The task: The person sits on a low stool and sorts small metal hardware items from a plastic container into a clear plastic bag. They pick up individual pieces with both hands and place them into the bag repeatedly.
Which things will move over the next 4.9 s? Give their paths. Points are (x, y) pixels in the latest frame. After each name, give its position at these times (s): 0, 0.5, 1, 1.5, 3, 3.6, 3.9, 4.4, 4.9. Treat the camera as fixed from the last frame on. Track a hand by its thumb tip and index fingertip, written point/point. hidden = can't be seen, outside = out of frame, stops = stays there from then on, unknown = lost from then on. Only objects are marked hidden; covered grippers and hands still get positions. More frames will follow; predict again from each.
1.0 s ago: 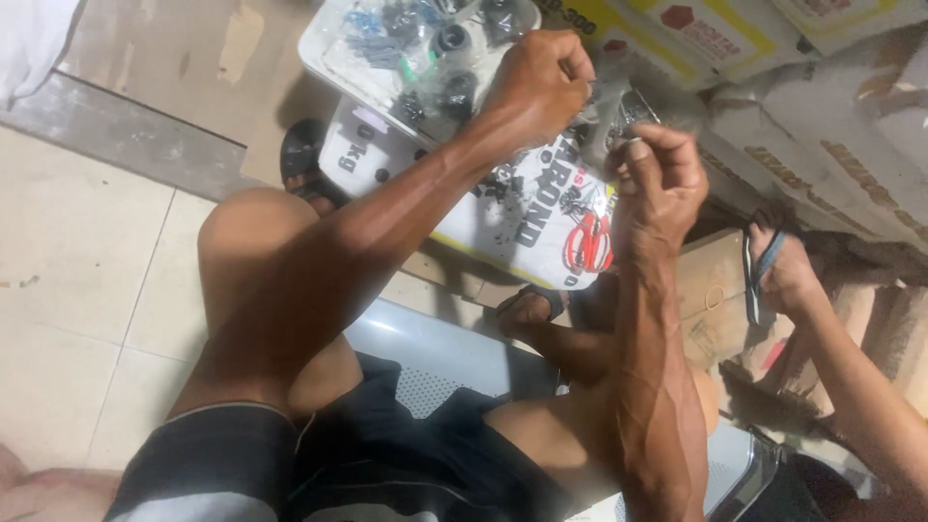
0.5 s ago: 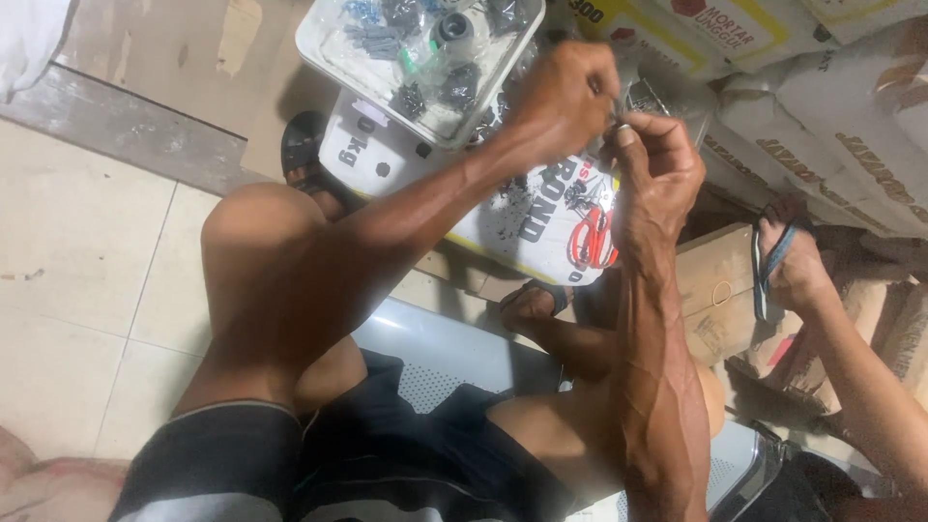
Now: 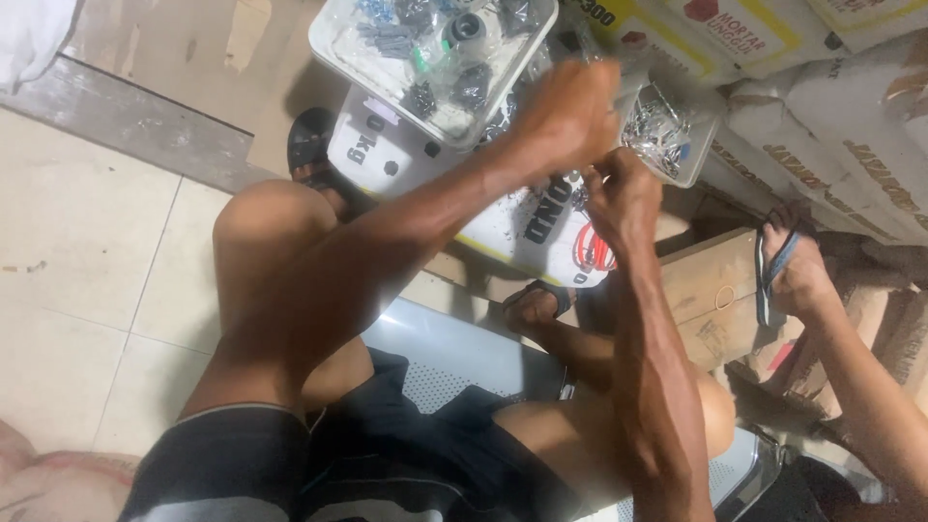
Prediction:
small clear plastic bag: (621, 90) (624, 70) (617, 75) (619, 82) (625, 124) (642, 116) (637, 117) (624, 89) hidden
small silver metal piece: hidden hidden hidden hidden (683, 147) (660, 132) hidden hidden hidden
left hand: (621, 105)/(612, 115) (611, 82)/(617, 90) (614, 87)/(606, 91) (616, 93)/(613, 102) (614, 118)/(613, 118) (628, 118)/(633, 128) (627, 112)/(634, 122) (614, 94)/(606, 109) (609, 98)/(604, 116)
right hand: (600, 180)/(592, 174) (569, 160)/(576, 181) (547, 151)/(550, 163) (523, 179)/(521, 181) (661, 131)/(656, 123) (660, 129)/(656, 102) (651, 136)/(650, 94) (581, 178)/(583, 184) (516, 152)/(513, 158)

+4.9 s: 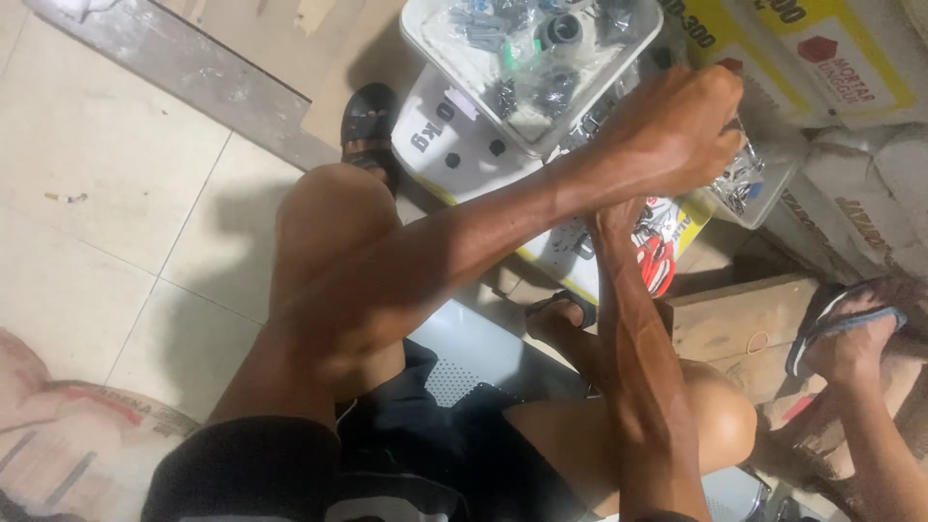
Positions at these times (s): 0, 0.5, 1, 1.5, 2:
left hand: (721, 132)/(715, 151) (707, 148)/(703, 169) (669, 141)/(676, 159) (663, 92)/(675, 110) (688, 96)/(701, 108)
right hand: (587, 164)/(583, 169) (584, 159)/(583, 156) (613, 148)/(624, 138) (643, 131)/(638, 143) (615, 166)/(607, 167)

